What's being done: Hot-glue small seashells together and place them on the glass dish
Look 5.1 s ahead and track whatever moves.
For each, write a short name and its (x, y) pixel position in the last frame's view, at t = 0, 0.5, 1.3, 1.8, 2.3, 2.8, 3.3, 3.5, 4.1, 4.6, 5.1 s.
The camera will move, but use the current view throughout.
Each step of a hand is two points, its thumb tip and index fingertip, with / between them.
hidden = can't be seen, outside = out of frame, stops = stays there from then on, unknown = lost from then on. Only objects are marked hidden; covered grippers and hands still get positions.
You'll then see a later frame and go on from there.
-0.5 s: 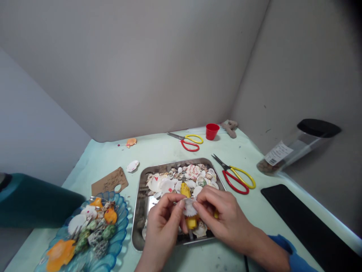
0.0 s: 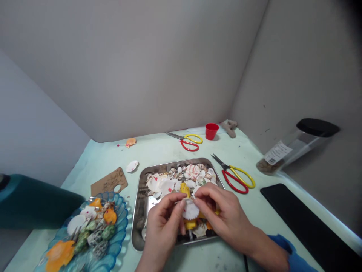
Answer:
white scallop shell with metal hair clip: (191, 209) (192, 212) (194, 216) (194, 216) (187, 205) (188, 204) (189, 205) (189, 206) (192, 208) (190, 211) (192, 210)
left hand: (186, 202)/(185, 199) (190, 204)/(188, 202) (190, 207)/(188, 209) (191, 208)/(188, 210) (181, 196)/(183, 192) (186, 200)/(182, 201) (187, 203)/(184, 205) (188, 203)/(184, 205) (189, 204)/(188, 204) (185, 202)/(188, 206) (187, 203)/(188, 202)
right hand: (198, 201)/(197, 202) (199, 201)/(202, 208) (200, 205)/(204, 213) (200, 205)/(203, 213) (195, 206)/(201, 214) (197, 203)/(201, 212) (197, 204)/(202, 214) (197, 205)/(202, 213) (199, 201)/(201, 208) (198, 204)/(201, 213) (199, 199)/(202, 208)

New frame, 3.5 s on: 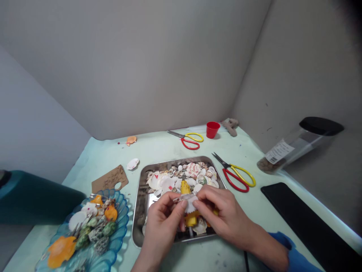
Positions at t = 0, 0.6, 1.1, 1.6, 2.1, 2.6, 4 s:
right hand: (197, 203)/(203, 211) (200, 198)/(202, 205) (199, 201)/(201, 211) (200, 196)/(203, 206) (197, 200)/(203, 208) (198, 198)/(198, 205) (197, 201)/(202, 208)

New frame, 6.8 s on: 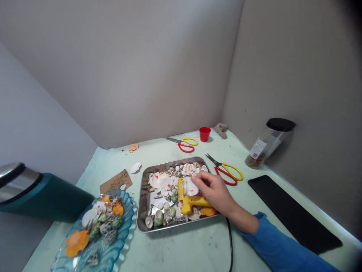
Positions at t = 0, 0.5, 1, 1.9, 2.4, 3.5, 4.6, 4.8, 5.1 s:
white scallop shell with metal hair clip: (192, 187) (192, 187) (191, 189) (186, 194) (185, 193) (163, 181) (165, 183) stops
yellow hot glue gun: (191, 202) (191, 202) (191, 202) (191, 202) (191, 202) (188, 185) (190, 179) stops
right hand: (194, 178)/(200, 189) (194, 178)/(200, 189) (193, 180)/(199, 191) (187, 186)/(193, 195) (188, 187)/(192, 195) (195, 190)/(190, 181) (189, 189)/(192, 198) (189, 189)/(193, 199) (189, 189)/(203, 203)

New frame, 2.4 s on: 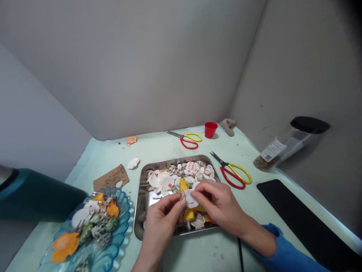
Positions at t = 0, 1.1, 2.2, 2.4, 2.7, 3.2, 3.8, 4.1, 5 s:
white scallop shell with metal hair clip: (191, 199) (164, 183) (167, 185) (168, 186) (168, 185) (167, 186) (166, 184) (163, 182) (162, 181)
yellow hot glue gun: (191, 212) (193, 189) (196, 184) (196, 183) (196, 184) (195, 184) (195, 187) (195, 188) (193, 191)
left hand: (188, 201)/(186, 200) (160, 188)/(161, 188) (162, 188)/(165, 189) (164, 188)/(166, 189) (164, 189)/(165, 189) (164, 189)/(166, 190) (163, 187)/(164, 188) (160, 187)/(162, 187) (156, 187)/(158, 187)
right hand: (194, 192)/(198, 202) (202, 196)/(196, 184) (197, 197)/(198, 205) (197, 197)/(200, 207) (196, 197)/(212, 214) (195, 198)/(202, 211) (194, 201)/(192, 201) (193, 202)/(192, 202) (194, 205)/(194, 206)

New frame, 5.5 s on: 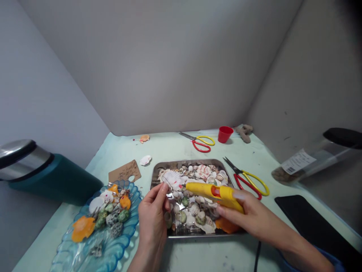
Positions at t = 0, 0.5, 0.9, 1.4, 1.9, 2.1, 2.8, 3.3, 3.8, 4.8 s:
white scallop shell with metal hair clip: (173, 180) (188, 188) (199, 196) (200, 202) (198, 202) (198, 203) (202, 210) (200, 208) (196, 208) (196, 207)
yellow hot glue gun: (216, 194) (203, 209) (202, 216) stops
left hand: (168, 184)/(168, 185) (181, 190)/(180, 190) (195, 197)/(192, 196) (197, 202)/(195, 204) (196, 203)/(198, 203) (195, 203)/(198, 203) (199, 206)/(203, 209) (198, 205)/(199, 205) (199, 204)/(199, 210) (199, 202)/(196, 198)
right hand: (214, 208)/(210, 204) (210, 204)/(208, 197) (205, 198)/(204, 203) (205, 201)/(205, 206) (204, 202)/(203, 207) (203, 204)/(203, 209) (208, 200)/(208, 204) (209, 198)/(209, 204) (206, 204)/(208, 211) (206, 201)/(207, 209)

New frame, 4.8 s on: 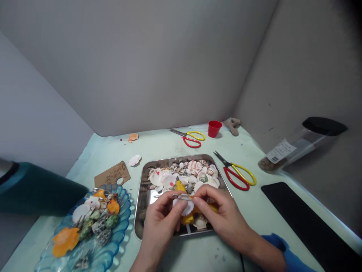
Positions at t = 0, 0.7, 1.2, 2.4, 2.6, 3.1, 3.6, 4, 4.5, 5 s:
white scallop shell with metal hair clip: (186, 206) (185, 207) (185, 204) (188, 207) (187, 203) (186, 205) (186, 215) (187, 216) (188, 215) (182, 217)
left hand: (188, 201)/(185, 196) (185, 207)/(190, 204) (187, 207)/(186, 200) (186, 201)/(184, 196) (187, 205)/(185, 199) (187, 208)/(188, 203) (182, 203)/(183, 210) (183, 202)/(183, 209) (183, 199)/(186, 202) (180, 195)/(181, 194)
right hand: (195, 199)/(196, 206) (197, 202)/(194, 203) (196, 203)/(197, 209) (196, 199)/(198, 204) (197, 200)/(197, 203) (198, 200)/(196, 202) (197, 208)/(193, 210) (197, 210)/(192, 210) (197, 203)/(193, 201) (199, 214)/(183, 207)

